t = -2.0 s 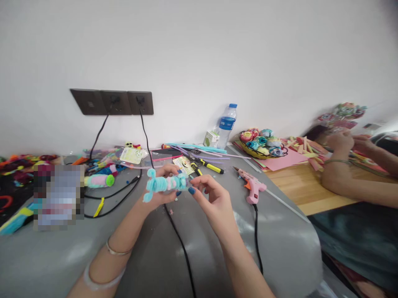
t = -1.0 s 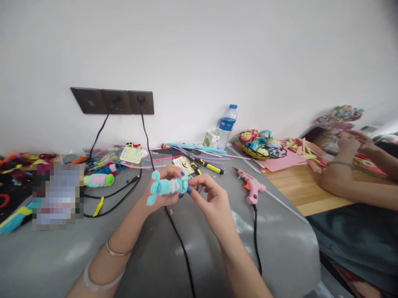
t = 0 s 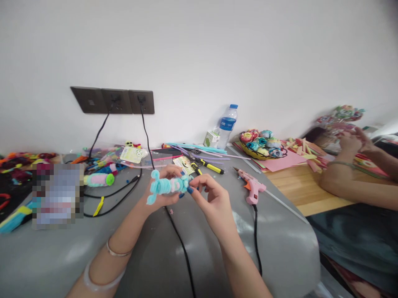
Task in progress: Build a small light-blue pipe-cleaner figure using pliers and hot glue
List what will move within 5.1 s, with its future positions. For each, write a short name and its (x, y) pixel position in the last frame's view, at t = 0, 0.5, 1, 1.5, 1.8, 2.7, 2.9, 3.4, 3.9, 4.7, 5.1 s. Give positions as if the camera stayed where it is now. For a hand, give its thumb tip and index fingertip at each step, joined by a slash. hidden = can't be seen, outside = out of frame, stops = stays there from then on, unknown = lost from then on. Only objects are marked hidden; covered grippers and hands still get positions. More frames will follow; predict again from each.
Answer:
light-blue pipe-cleaner figure: (170, 186) (170, 185) (169, 185) (169, 184) (169, 182) (171, 161) (172, 161) (177, 172) (177, 180) (179, 174) (179, 174)
left hand: (183, 193)/(179, 178) (182, 192)/(180, 178) (180, 192)/(180, 179) (179, 192)/(181, 178) (180, 191)/(180, 175) (167, 169)/(170, 170) (170, 168)/(172, 171) (174, 175)/(178, 173) (171, 180)/(174, 177) (184, 183)/(187, 186) (183, 186)/(184, 190)
right hand: (191, 187)/(189, 185) (189, 187)/(188, 187) (189, 188)/(188, 187) (189, 187)/(188, 186) (190, 186)/(192, 184) (211, 184)/(209, 193) (205, 188)/(207, 189) (211, 185)/(209, 184) (206, 181)/(201, 183) (194, 186)/(186, 188) (196, 188)/(186, 191)

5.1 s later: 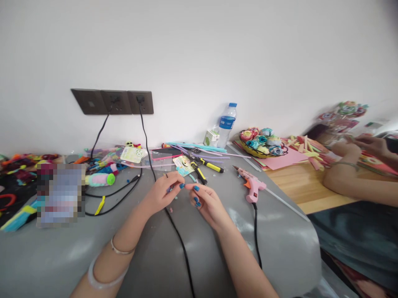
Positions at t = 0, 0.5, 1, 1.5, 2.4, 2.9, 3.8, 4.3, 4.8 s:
light-blue pipe-cleaner figure: (178, 173) (178, 173) (178, 173) (178, 173) (175, 174) (184, 170) (194, 177) (192, 179) (192, 179)
left hand: (182, 185)/(183, 189) (180, 183)/(178, 189) (165, 169)/(161, 181) (154, 164)/(157, 169) (167, 182)/(166, 173) (173, 179)/(177, 166) (178, 179)/(180, 172) (175, 176)/(178, 178) (176, 177)/(179, 179)
right hand: (194, 187)/(185, 190) (189, 188)/(184, 189) (191, 188)/(191, 193) (192, 185)/(199, 194) (198, 173)/(198, 182) (189, 180)/(190, 177) (194, 179)/(195, 175) (191, 182)/(193, 178) (191, 182)/(193, 178)

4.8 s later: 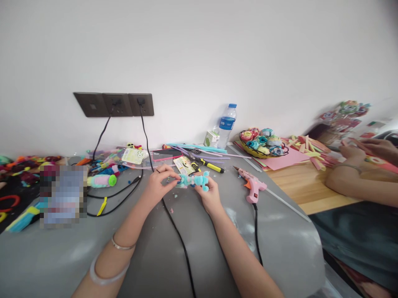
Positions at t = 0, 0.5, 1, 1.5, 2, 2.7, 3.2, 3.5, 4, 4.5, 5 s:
light-blue pipe-cleaner figure: (192, 180) (194, 177) (192, 180) (191, 180) (185, 186) (179, 188) stops
left hand: (177, 178)/(179, 180) (151, 160)/(155, 164) (153, 167)/(153, 163) (151, 165)/(152, 162) (138, 161)/(140, 163) (159, 174)/(163, 171) (153, 169)/(157, 168) (154, 167)/(156, 169) (150, 165)/(156, 163) (152, 164)/(156, 161) (168, 170)/(171, 168)
right hand: (192, 183)/(194, 179) (194, 181)/(195, 176) (192, 182)/(195, 178) (193, 182)/(192, 178) (188, 184)/(188, 176) (182, 183)/(183, 173) (193, 178)/(193, 171) (219, 180)/(217, 176) (230, 178)/(227, 174) (201, 186)/(197, 184) (205, 184)/(202, 184)

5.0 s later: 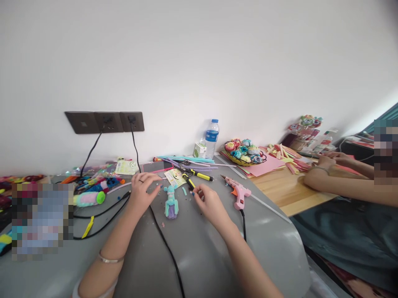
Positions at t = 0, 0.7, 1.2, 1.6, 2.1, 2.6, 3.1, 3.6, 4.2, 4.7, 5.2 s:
short lilac pipe-cleaner piece: (193, 191) (156, 174) (155, 167) (156, 169) stops
left hand: (159, 183)/(161, 181) (154, 176)/(154, 178) (151, 169)/(153, 170) (153, 171)/(155, 171) (155, 172)/(156, 174) (155, 171)/(155, 173) (155, 173)/(155, 175) (155, 170)/(155, 171) (155, 168)/(154, 172) (159, 175)/(159, 177) (158, 170)/(160, 173)
right hand: (195, 194)/(193, 195) (157, 172)/(159, 169) (157, 164)/(157, 166) (158, 165)/(159, 168) (158, 167)/(158, 170) (159, 166)/(159, 169) (160, 166)/(159, 169) (160, 164)/(161, 167) (159, 166)/(160, 167) (158, 169)/(158, 172) (159, 166)/(159, 169)

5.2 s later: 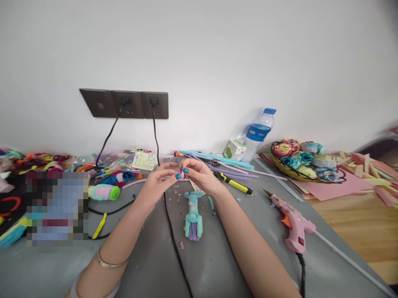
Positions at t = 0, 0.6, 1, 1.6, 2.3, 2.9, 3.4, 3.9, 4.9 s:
left hand: (181, 173)/(182, 176) (180, 175)/(178, 180) (177, 175)/(174, 180) (179, 175)/(175, 181) (178, 175)/(176, 181) (181, 177)/(177, 184) (180, 174)/(177, 179) (179, 173)/(178, 176) (180, 173)/(181, 177)
right hand: (184, 169)/(182, 171) (181, 171)/(179, 170) (181, 167)/(178, 171) (180, 168)/(179, 173) (183, 174)/(180, 173) (182, 178)/(182, 178) (184, 174)/(182, 173) stops

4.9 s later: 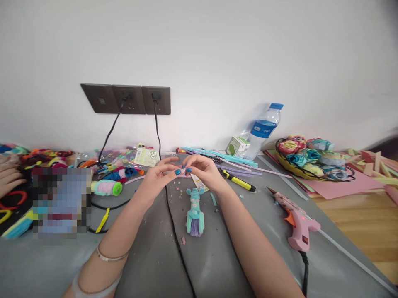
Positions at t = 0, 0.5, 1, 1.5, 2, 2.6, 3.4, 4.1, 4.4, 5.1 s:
right hand: (187, 168)/(186, 168) (184, 172)/(184, 172) (181, 171)/(183, 174) (186, 177)/(185, 177) (186, 182)/(187, 179) (184, 175)/(183, 171) (184, 173)/(184, 171) stops

